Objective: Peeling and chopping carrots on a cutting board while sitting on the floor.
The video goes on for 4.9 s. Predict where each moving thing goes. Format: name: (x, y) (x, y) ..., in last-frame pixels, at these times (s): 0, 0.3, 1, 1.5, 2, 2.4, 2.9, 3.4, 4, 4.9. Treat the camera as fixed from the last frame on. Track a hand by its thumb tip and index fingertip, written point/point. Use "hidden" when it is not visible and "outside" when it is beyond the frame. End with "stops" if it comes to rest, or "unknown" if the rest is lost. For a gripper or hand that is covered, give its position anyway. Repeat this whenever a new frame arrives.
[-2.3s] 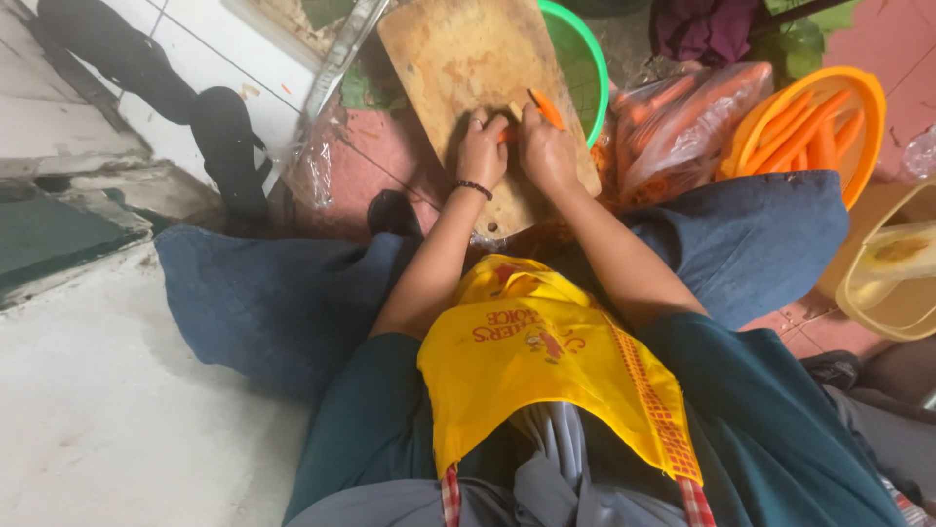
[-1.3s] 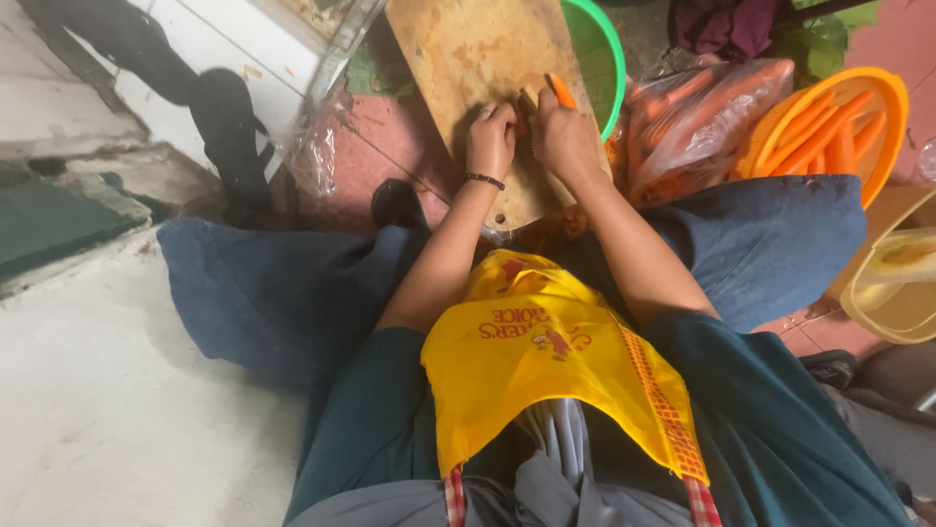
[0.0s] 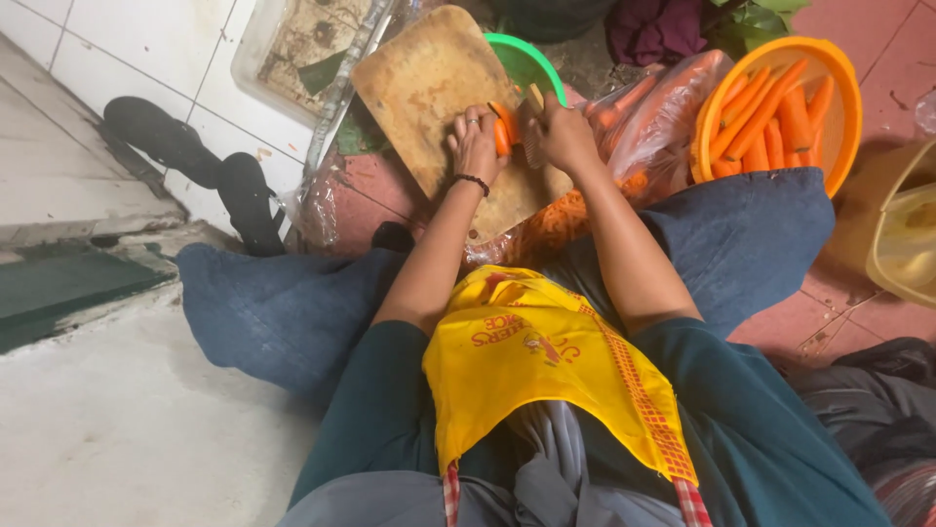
crinkle cutter with wooden handle: (532, 114) (496, 130) (486, 131) (478, 139) (483, 133) (505, 122) (497, 132) (482, 128) stops
thick carrot piece: (500, 135) (453, 119) (483, 150) (478, 149) (481, 147) (488, 149) (476, 151) stops
left hand: (506, 160)/(495, 118) (470, 138)/(440, 103) (482, 153)/(478, 138) (479, 150)/(476, 141) (477, 152)/(477, 143) (481, 152)/(480, 137) (473, 162)/(471, 140) (472, 157)/(476, 131) (475, 152)/(477, 134) (473, 150)/(475, 142)
right hand: (532, 122)/(546, 105) (498, 144)/(506, 122) (493, 136)/(499, 125) (487, 138)/(489, 120) (490, 142)/(495, 130) (506, 126)/(517, 117) (500, 138)/(509, 125) (489, 134)/(492, 121) stops

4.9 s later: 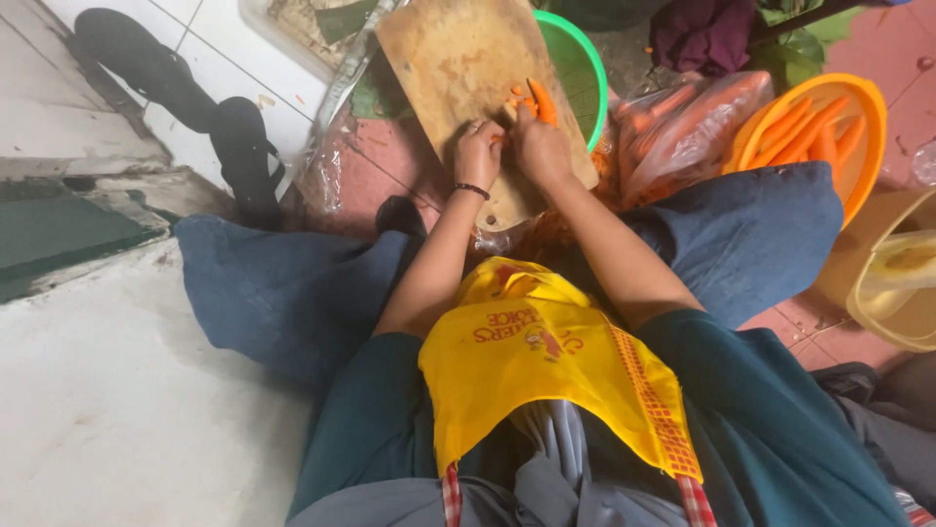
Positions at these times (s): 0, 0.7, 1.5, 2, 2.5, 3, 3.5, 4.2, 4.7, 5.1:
wooden cutting board: (483, 102) (483, 102) (483, 102) (479, 98) (462, 96) (460, 95) (459, 95) (473, 75) (473, 92) (472, 97)
crinkle cutter with wooden handle: (513, 122) (513, 127) (581, 90) (565, 101) (476, 132) (523, 99) (513, 132) (519, 116) stops
thick carrot piece: (497, 139) (501, 142) (535, 114) (502, 117) hidden hidden hidden hidden hidden hidden
tapered carrot piece: (543, 102) (543, 102) (449, 124) (400, 135) (393, 120) (392, 114) (389, 116) (409, 88) (415, 72) (419, 72)
left hand: (496, 141)/(501, 132) (497, 140)/(498, 135) (535, 107)/(544, 100) (415, 120)/(385, 131) (419, 113)/(394, 105) (420, 113)/(390, 105) (416, 119)/(386, 111) (429, 119)/(404, 111) (422, 102)/(420, 103) (421, 105)/(419, 97)
right hand: (518, 129)/(525, 118) (517, 135)/(527, 115) (577, 96)/(595, 87) (571, 110)/(582, 97) (483, 130)/(491, 112) (529, 98)/(540, 83) (530, 121)/(534, 101) (627, 12)/(632, 15) (600, 29)/(610, 30) (638, 31)/(638, 25)

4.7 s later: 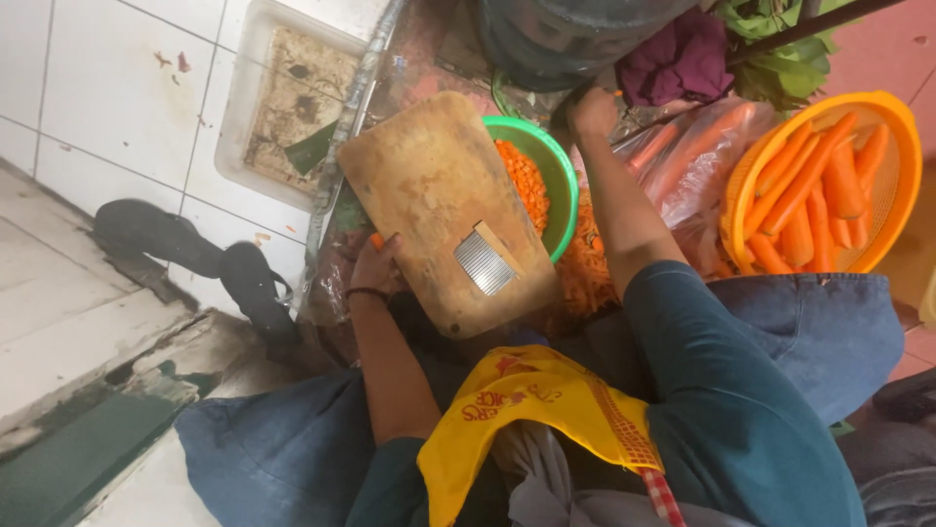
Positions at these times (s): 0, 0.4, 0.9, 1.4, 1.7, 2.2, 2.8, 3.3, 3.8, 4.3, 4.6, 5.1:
wooden cutting board: (448, 214) (449, 215) (450, 210) (455, 237) stops
crinkle cutter with wooden handle: (487, 259) (487, 259) (487, 259) (499, 277) (509, 259) (526, 271) (492, 274) (492, 277) (477, 286) (480, 274) (495, 263) (475, 274)
tapered carrot piece: (376, 242) (379, 240) (382, 249) (429, 259) (475, 275) (470, 301) (466, 305) (476, 289) (474, 291) (468, 289) (464, 296) (464, 288)
left hand: (398, 236)/(399, 231) (399, 240)/(398, 225) (400, 243)/(401, 232) (427, 240)/(420, 227) (485, 260)/(468, 248) (484, 290)/(466, 271) (477, 296)/(465, 290) (480, 283)/(476, 264) (472, 274)/(467, 267) (474, 277)/(470, 274) (475, 283)/(466, 275) (464, 273)/(460, 270)
right hand: (580, 97)/(592, 95) (624, 91)/(624, 82) (580, 92)/(584, 90) (507, 298)/(524, 260) (512, 277)/(525, 264) (519, 282)/(530, 268) (501, 293)/(502, 284) (497, 293)/(504, 282) (475, 301)/(489, 294) (476, 292)/(486, 279) (490, 282)/(501, 267) (476, 293)/(483, 284)

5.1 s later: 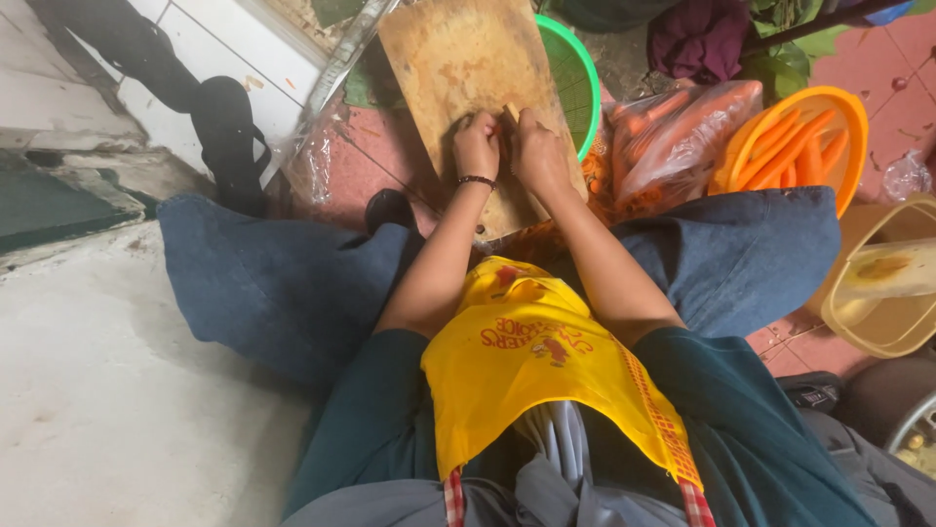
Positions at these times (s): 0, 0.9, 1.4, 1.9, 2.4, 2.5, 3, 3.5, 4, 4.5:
crinkle cutter with wooden handle: (510, 124) (544, 125) (531, 141) (533, 136) (520, 132) (517, 131) (521, 131) (544, 129) (527, 130) (526, 128)
tapered carrot piece: (497, 135) (504, 129) (507, 148) (504, 146) (505, 147) (505, 148) (497, 140) (513, 147) (509, 142) (512, 138)
left hand: (492, 133)/(492, 124) (493, 141)/(492, 120) (500, 139)/(496, 135) (504, 144)/(496, 131) (504, 142)/(499, 131) (502, 144)/(499, 133) (500, 139)/(497, 128) (513, 160)/(511, 117) (511, 154)/(507, 130) (507, 153)/(507, 143)
right hand: (514, 134)/(524, 124) (547, 130)/(560, 118) (538, 143)/(549, 137) (535, 143)/(545, 131) (523, 140)/(535, 131) (522, 137)/(532, 130) (520, 137)/(536, 126) (546, 136)/(558, 129) (534, 138)/(540, 132) (533, 136)/(539, 129)

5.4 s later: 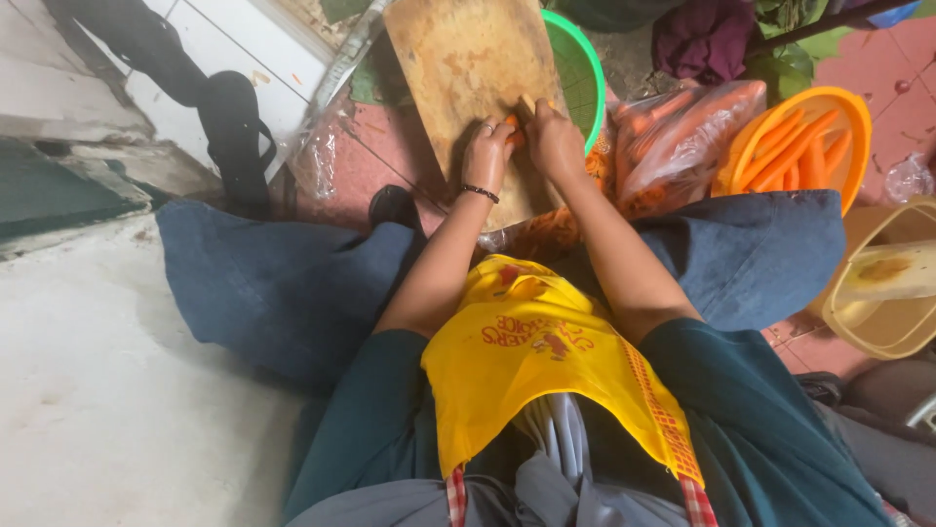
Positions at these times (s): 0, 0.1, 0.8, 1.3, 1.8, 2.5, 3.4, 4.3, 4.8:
wooden cutting board: (483, 98) (483, 98) (483, 98) (483, 98) (483, 98) (483, 98) (481, 92) (486, 100) (513, 97)
crinkle cutter with wooden handle: (528, 114) (528, 109) (513, 117) (522, 108) (514, 116) (503, 123) (513, 113) (586, 118) (773, 129)
tapered carrot piece: (512, 130) (514, 129) (508, 145) (509, 135) (502, 136) (519, 108) hidden hidden hidden
left hand: (507, 145)/(513, 129) (507, 144)/(513, 129) (493, 149)/(506, 135) (499, 146)/(505, 131) (493, 143)/(501, 132) (486, 136)/(491, 130) (444, 126)/(415, 110) (435, 125)/(414, 109) (449, 121)/(425, 96)
right hand: (532, 121)/(540, 112) (532, 122)/(543, 109) (520, 125)/(532, 115) (523, 118)/(534, 109) (521, 121)/(529, 114) (510, 127)/(515, 116) (516, 116)/(527, 103) (592, 119)/(605, 113) (777, 121)/(779, 120)

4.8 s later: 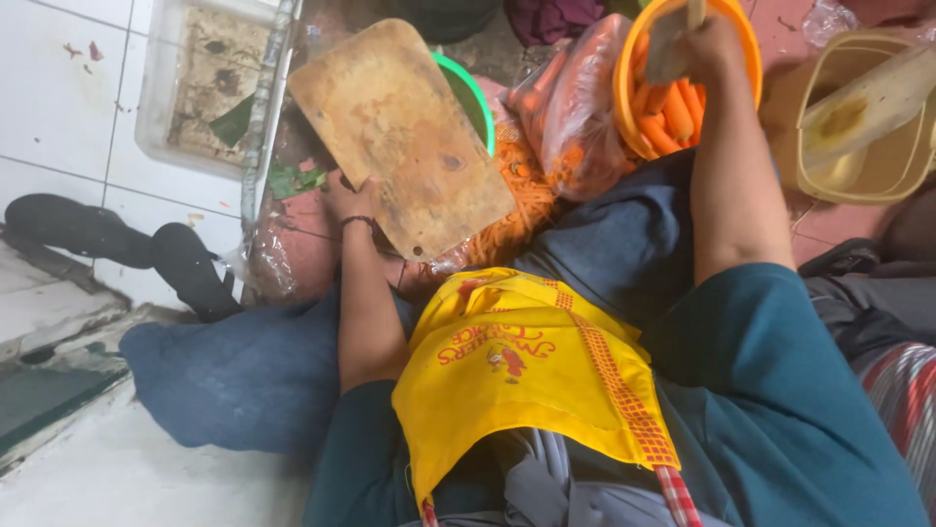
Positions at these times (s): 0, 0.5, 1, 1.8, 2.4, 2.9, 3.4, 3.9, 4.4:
wooden cutting board: (401, 139) (395, 144) (391, 159) stops
crinkle cutter with wooden handle: (673, 41) (610, 28) (462, 123) (448, 157) (507, 120) (432, 150) (422, 146) (405, 162) (423, 162)
long peeled carrot: hidden hidden (380, 150) (399, 199) (390, 160) (407, 180) (415, 171) (431, 149) (424, 174)
left hand: (373, 178)/(344, 167) (364, 173)/(334, 157) (384, 152)/(363, 128) (434, 180)/(438, 163) (396, 166)/(371, 140) (403, 193)/(397, 182) (402, 188)/(396, 179) (406, 184)/(402, 174) (423, 179)/(408, 162)
right hand: (671, 32)/(675, 29) (610, 31)/(611, 21) (467, 127)/(475, 120) (453, 158)/(460, 152) (499, 116)/(514, 114) (437, 149)/(444, 142) (430, 152)/(431, 145) (416, 165)/(416, 154) (433, 169)/(439, 157)

